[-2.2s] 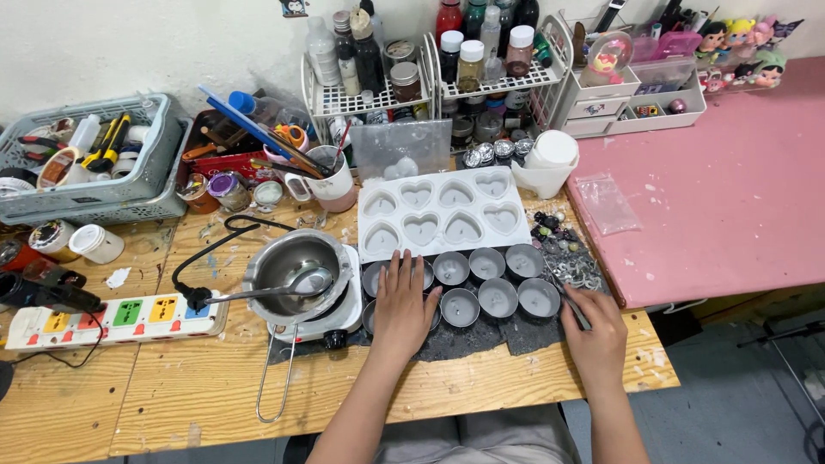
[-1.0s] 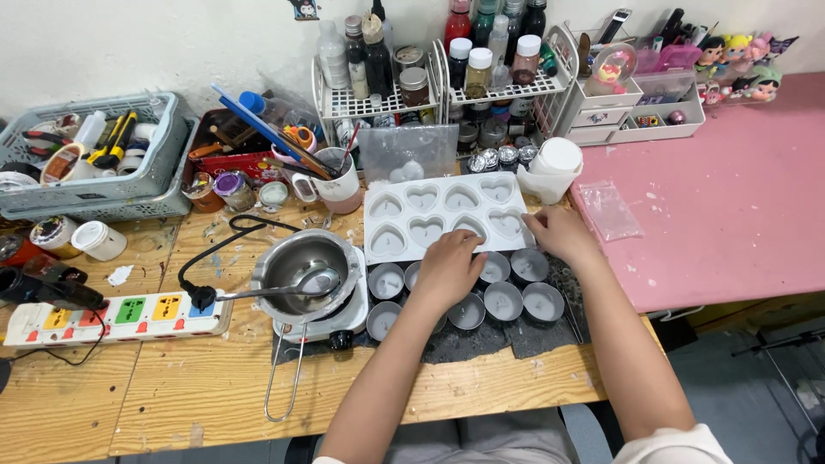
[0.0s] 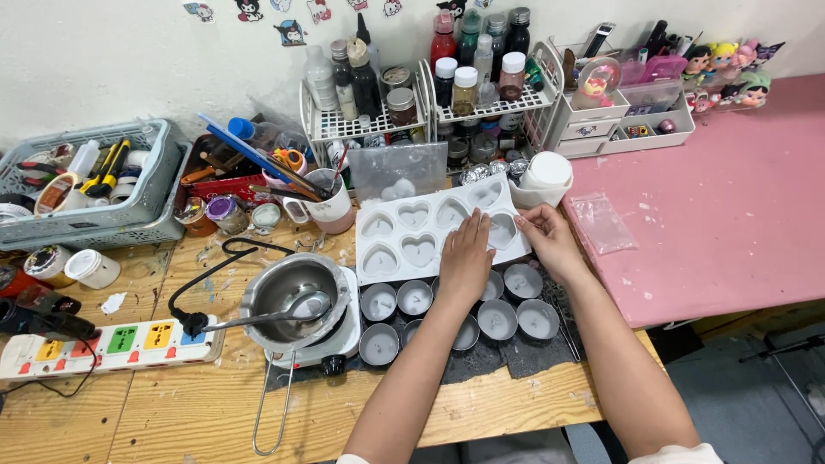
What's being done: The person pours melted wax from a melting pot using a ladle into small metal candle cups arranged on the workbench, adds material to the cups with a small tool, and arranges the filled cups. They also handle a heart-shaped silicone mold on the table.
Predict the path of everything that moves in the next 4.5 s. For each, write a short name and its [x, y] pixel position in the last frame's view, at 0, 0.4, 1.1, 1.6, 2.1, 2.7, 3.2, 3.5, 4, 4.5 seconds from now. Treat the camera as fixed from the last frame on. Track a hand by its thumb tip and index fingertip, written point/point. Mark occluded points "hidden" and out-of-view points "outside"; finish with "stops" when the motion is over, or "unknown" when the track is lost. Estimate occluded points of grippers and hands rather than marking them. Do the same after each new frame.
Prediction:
left hand: [492, 253]/[484, 215] [493, 254]/[484, 217] [493, 255]/[489, 218] [489, 256]/[497, 220] [493, 259]/[482, 220] [491, 274]/[476, 250] [452, 267]/[422, 252] [453, 267]/[420, 247] stops
right hand: [519, 220]/[520, 219] [517, 218]/[519, 219] [514, 219]/[515, 218] [514, 219]/[515, 218] [514, 219]/[517, 219] [513, 220]/[517, 220] [515, 222]/[519, 221] [518, 224]/[523, 222] [458, 234]/[448, 215] [448, 228]/[440, 211]

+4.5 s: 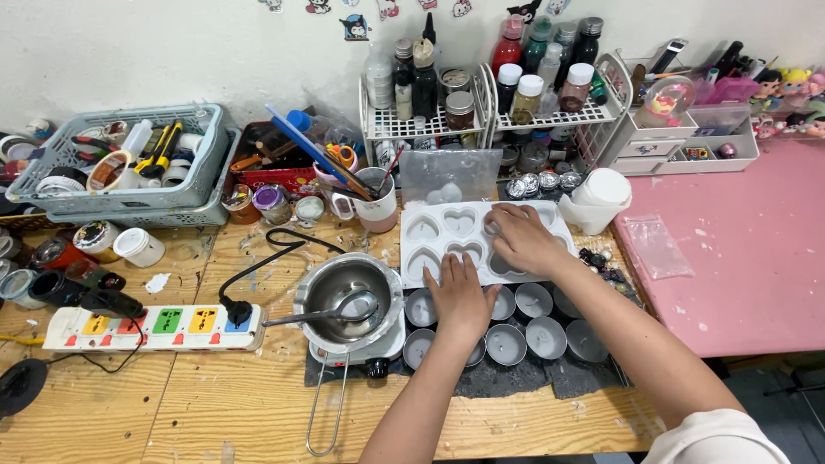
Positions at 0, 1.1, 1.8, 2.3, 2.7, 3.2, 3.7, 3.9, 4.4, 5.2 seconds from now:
round metal candle cup: [545, 338] [545, 338] [545, 338] [545, 338] [555, 331] [532, 318] [505, 294] [505, 293] [513, 300] [511, 291]
round metal candle cup: [586, 342] [586, 342] [586, 342] [586, 342] [586, 342] [586, 342] [586, 342] [579, 337] [559, 340] [559, 339]
left hand: [498, 287]/[463, 254] [486, 277]/[445, 251] [489, 287]/[481, 276] [522, 334]/[521, 313] [510, 326]/[525, 299] [536, 350]/[543, 294] [526, 314]/[505, 274] [525, 315]/[502, 271] [530, 322]/[515, 274] [523, 323]/[505, 277]
right hand: [497, 240]/[489, 223] [452, 240]/[434, 226] [512, 248]/[503, 232] [540, 366]/[555, 314] [549, 357]/[565, 312] [570, 340]/[569, 299] [572, 360]/[603, 306] [564, 353]/[590, 307] [545, 362]/[573, 314] [295, 317]/[284, 272]

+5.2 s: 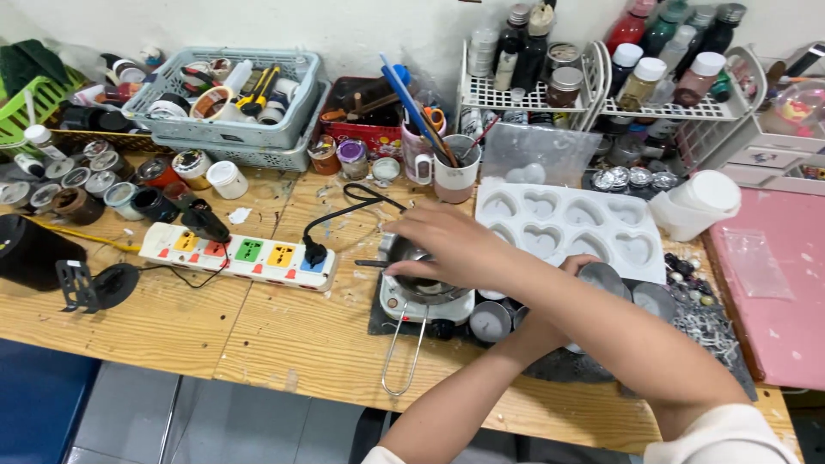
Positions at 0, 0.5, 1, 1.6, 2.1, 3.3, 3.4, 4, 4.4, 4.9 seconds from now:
round metal candle cup: [601, 282] [602, 287] [604, 291] [583, 279] [582, 276] [594, 288] [585, 281] [585, 279] [597, 287] [596, 286]
metal spoon: [393, 266] [429, 241] [487, 236] [632, 229] [611, 275] [612, 283] [604, 281] [604, 279] [605, 285] [588, 284]
left hand: [608, 317]/[595, 267] [614, 321]/[607, 295] [615, 319]/[591, 258] [615, 298]/[574, 257] [611, 290]/[575, 250] [613, 300]/[599, 261] [609, 294]/[590, 255] [605, 293]/[588, 253] [588, 296]/[597, 256] [594, 295]/[599, 257]
right hand: [393, 265]/[387, 221] [412, 232]/[427, 219] [510, 213]/[510, 215] [759, 218]/[730, 222] [686, 315]/[683, 296] [699, 302]/[681, 296] [700, 303]/[678, 298] [691, 321]/[682, 313] [683, 321]/[669, 288] [627, 299]/[622, 276]

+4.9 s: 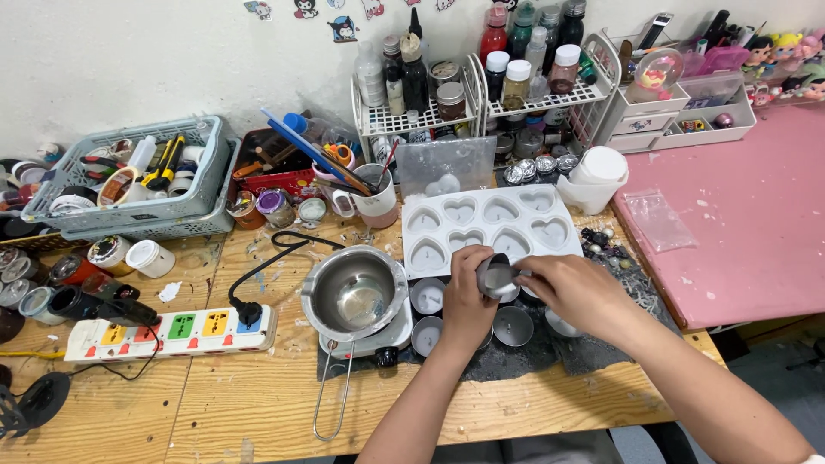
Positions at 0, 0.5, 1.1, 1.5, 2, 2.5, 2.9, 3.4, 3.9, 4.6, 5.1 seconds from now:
round metal candle cup: [496, 278] [491, 280] [488, 280] [480, 277] [487, 284] [491, 280] [485, 287] [478, 290] [484, 286] [479, 281] [476, 277]
metal spoon: [508, 275] [500, 279] [492, 268] [483, 274] [491, 275] [496, 270] [488, 283] [491, 283] [493, 278] [381, 261] [419, 245]
left hand: [502, 286]/[489, 252] [519, 287]/[482, 255] [514, 289]/[478, 259] [503, 285]/[469, 257] [490, 290]/[475, 264] [503, 297]/[480, 257] [452, 272]/[480, 266] [458, 281]/[476, 271] [457, 271]/[482, 271] [458, 270]/[472, 263] [447, 258]/[486, 272]
right hand: [523, 285]/[517, 264] [534, 286]/[532, 274] [529, 282]/[528, 272] [518, 283]/[517, 277] [524, 287]/[517, 278] [532, 282]/[531, 274] [521, 289]/[516, 276] [511, 295]/[508, 288] [499, 295]/[515, 292] [380, 279]/[407, 256] [436, 254]/[450, 240]

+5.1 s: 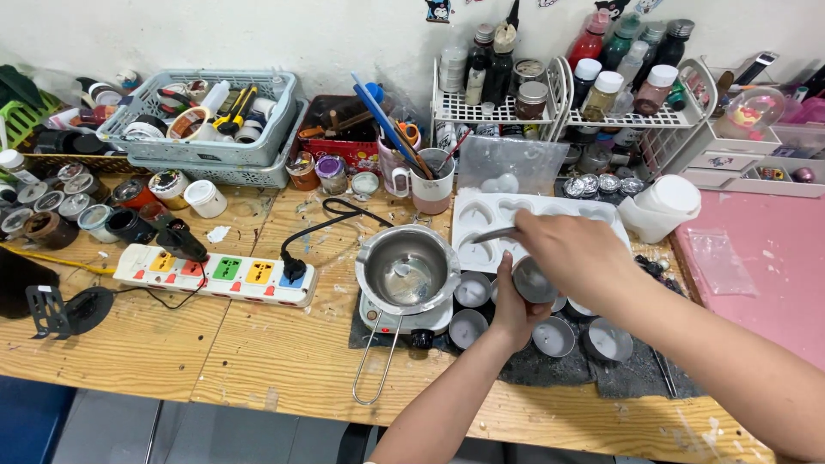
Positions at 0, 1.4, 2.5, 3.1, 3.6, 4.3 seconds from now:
metal spoon: [498, 233] [538, 281] [553, 281] [476, 245] [467, 241] [543, 290]
left hand: [507, 255]/[545, 276] [507, 261]/[535, 272] [523, 263]/[546, 274] [494, 260]/[521, 262] [505, 260]/[532, 261] [522, 260]/[549, 276]
right hand: [515, 245]/[530, 235] [579, 293]/[581, 286] [559, 299]/[569, 301] [477, 253]/[495, 269] [482, 245]/[497, 238] [587, 301]/[588, 294]

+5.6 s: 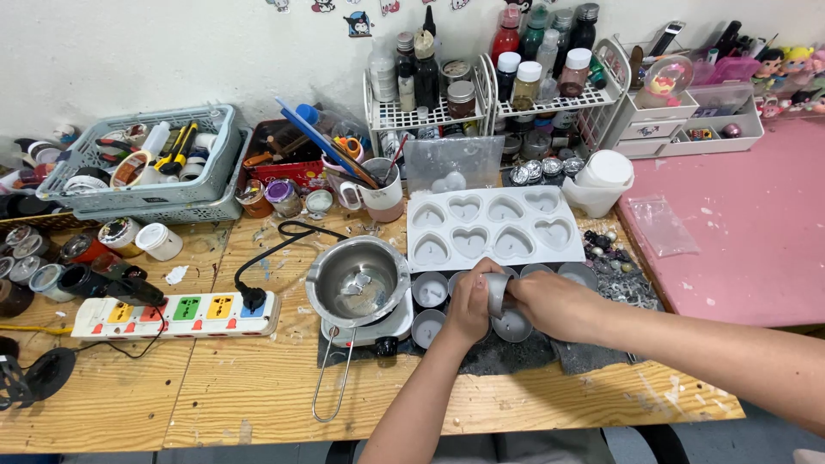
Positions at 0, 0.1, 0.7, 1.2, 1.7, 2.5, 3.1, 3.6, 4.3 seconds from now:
round metal candle cup: [498, 293] [497, 293] [490, 283] [490, 285] [486, 281] [482, 269] [490, 283] [502, 287] [506, 288]
metal spoon: hidden hidden [505, 278] [403, 248] [388, 247] [479, 271] [492, 273] [503, 274] [511, 276]
left hand: [478, 276]/[500, 281] [479, 278]/[500, 279] [469, 273]/[495, 271] [454, 261]/[481, 271] [451, 257]/[493, 265] [456, 249]/[499, 267] [474, 253]/[490, 275] [488, 258]/[494, 286] [491, 259]/[504, 288]
right hand: [520, 304]/[519, 303] [518, 304]/[516, 305] [499, 291]/[513, 315] [405, 254]/[427, 269] [388, 252]/[411, 242] [520, 275]/[503, 256] [522, 266]/[518, 258] [528, 268]/[523, 262] [514, 275]/[543, 284]

